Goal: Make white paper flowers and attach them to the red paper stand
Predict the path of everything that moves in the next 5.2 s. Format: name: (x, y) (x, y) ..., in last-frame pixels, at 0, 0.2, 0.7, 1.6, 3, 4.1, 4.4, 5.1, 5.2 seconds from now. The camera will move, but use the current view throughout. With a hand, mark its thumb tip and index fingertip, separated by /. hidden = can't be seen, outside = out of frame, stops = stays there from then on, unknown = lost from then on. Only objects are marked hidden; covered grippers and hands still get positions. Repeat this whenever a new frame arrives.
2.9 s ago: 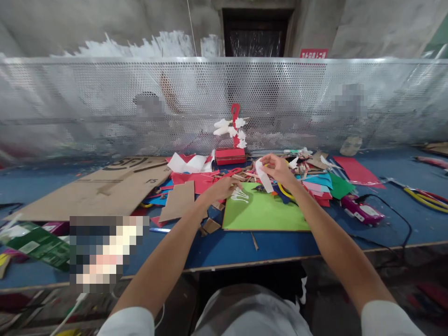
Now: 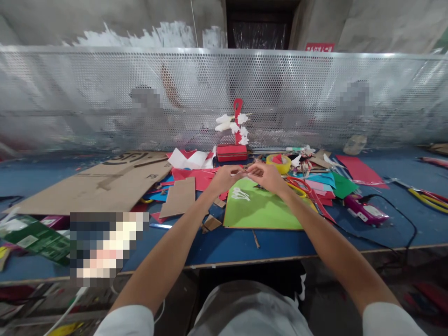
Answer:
left hand: (247, 174)/(248, 173) (245, 173)/(246, 173) (247, 175)/(246, 178) (246, 176)/(246, 177) (247, 184)/(245, 183) (248, 182)/(252, 176) (248, 180)/(252, 177) (247, 175)/(251, 174) (246, 173)/(249, 173)

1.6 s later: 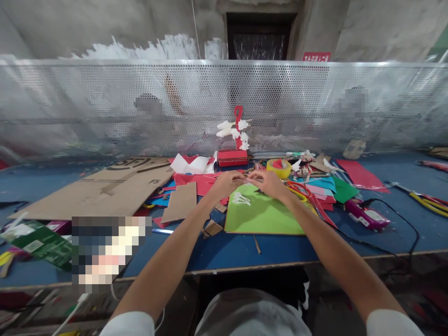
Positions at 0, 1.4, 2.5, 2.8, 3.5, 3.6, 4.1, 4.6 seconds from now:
left hand: (247, 180)/(247, 181) (248, 188)/(246, 187) (249, 186)/(252, 180) (248, 185)/(253, 182) (247, 179)/(252, 179) (246, 178)/(250, 178) (243, 175)/(244, 170) (242, 175)/(245, 173)

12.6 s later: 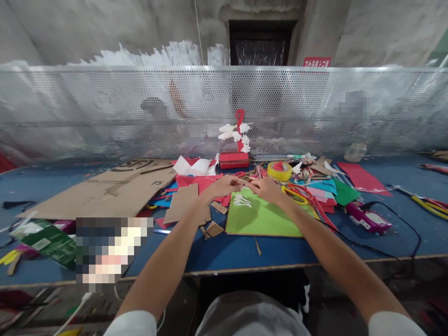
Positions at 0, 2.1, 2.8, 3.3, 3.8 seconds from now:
white paper sheet: (189, 167) hidden (242, 166) (241, 167) (236, 174)
right hand: (246, 186)/(253, 194) (249, 195)/(254, 198) (249, 178)/(249, 175) (259, 174)/(256, 170) (287, 192)/(285, 183)

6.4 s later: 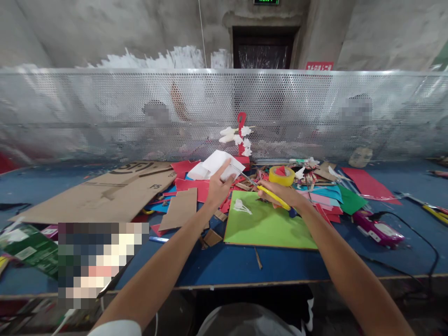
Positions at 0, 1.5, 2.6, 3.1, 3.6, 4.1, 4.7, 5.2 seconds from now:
white paper sheet: (224, 166) (226, 169) (231, 182) (231, 183) (233, 183) stops
yellow-handled scissors: (265, 189) hidden (274, 192) (272, 193) (272, 192) stops
left hand: (235, 174)/(230, 160) (230, 170)/(226, 157) (224, 180)/(226, 174) (223, 179)/(226, 174) (226, 181)/(228, 175) stops

